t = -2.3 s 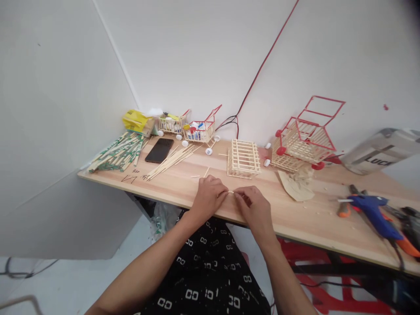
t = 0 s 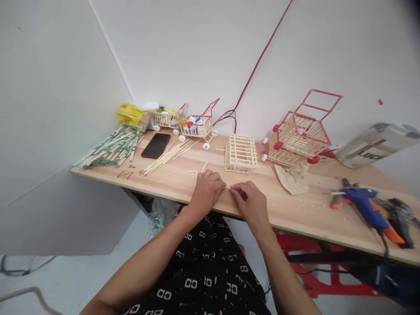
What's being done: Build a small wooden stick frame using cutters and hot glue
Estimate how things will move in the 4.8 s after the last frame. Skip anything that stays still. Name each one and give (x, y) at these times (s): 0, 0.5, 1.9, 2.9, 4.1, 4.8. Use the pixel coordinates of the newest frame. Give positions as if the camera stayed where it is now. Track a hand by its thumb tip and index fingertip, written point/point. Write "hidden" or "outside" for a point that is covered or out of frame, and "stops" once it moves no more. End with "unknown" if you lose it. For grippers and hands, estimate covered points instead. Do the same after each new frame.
angled piece of joined wooden sticks: (228, 187) (228, 187) (228, 185) (228, 187) (229, 186) (240, 143)
left hand: (226, 187)/(225, 191) (227, 187)/(225, 191) (226, 185)/(225, 187) (227, 186)/(226, 190) (228, 185)/(228, 188) (240, 145)/(238, 148)
right hand: (234, 190)/(230, 191) (233, 190)/(230, 191) (236, 186)/(233, 185) (233, 189)/(232, 191) (235, 188)/(232, 190) (245, 148)/(244, 150)

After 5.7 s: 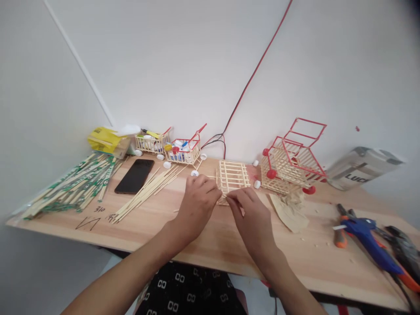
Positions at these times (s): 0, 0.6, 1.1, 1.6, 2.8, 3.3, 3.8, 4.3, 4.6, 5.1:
angled piece of joined wooden sticks: (224, 195) (220, 183) (219, 176) (223, 181) (221, 183) stops
left hand: (223, 195)/(220, 201) (219, 183)/(217, 186) (217, 175)/(217, 178) (222, 179)/(223, 182) (220, 182)/(220, 184) (220, 183)/(224, 182) (219, 183)/(221, 182) (219, 183)/(218, 185) stops
right hand: (230, 198)/(228, 201) (225, 185)/(223, 189) (224, 178)/(222, 181) (230, 183)/(227, 185) (226, 185)/(224, 187) stops

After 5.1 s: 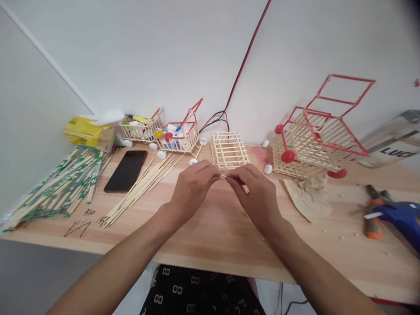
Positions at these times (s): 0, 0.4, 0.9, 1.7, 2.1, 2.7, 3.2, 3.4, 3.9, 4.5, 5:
angled piece of joined wooden sticks: (222, 176) (223, 176) (223, 175) (223, 176) (223, 177) (223, 176) (223, 175) (223, 173) (223, 171) (230, 174) (219, 165)
left hand: (221, 176)/(221, 179) (220, 176)/(221, 181) (218, 176)/(221, 181) (219, 176)/(221, 182) (220, 176)/(221, 182) (219, 176)/(221, 181) (219, 176)/(221, 181) (218, 174)/(222, 178) (214, 172)/(219, 176) (219, 174)/(224, 176) (210, 166)/(216, 169)
right hand: (231, 178)/(227, 181) (231, 178)/(228, 181) (231, 177)/(228, 181) (231, 178)/(228, 181) (231, 178)/(228, 181) (230, 178)/(227, 181) (230, 177)/(227, 179) (230, 176)/(226, 176) (270, 161)/(258, 156) outside (306, 205)/(300, 205)

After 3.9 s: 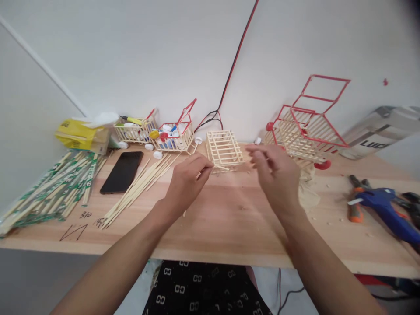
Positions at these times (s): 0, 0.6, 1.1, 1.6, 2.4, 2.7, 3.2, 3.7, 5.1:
angled piece of joined wooden sticks: (219, 166) (225, 168) (214, 160) (196, 145) (200, 148) (205, 152) (213, 161) (218, 163) (214, 165)
short wooden stick: hidden hidden hidden (174, 204) (204, 179) (217, 168) stops
left hand: (210, 168)/(215, 171) (215, 169)/(219, 171) (206, 162)/(211, 165) (187, 149)/(192, 150) (190, 153)/(195, 154) (198, 156)/(200, 157) (208, 163)/(210, 163) (210, 166)/(213, 165) (210, 167)/(213, 167)
right hand: (261, 154)/(250, 151) outside/(406, 209) (295, 194)/(290, 195) (202, 189)/(203, 192) (187, 194)/(186, 198) (217, 172)/(218, 173) stops

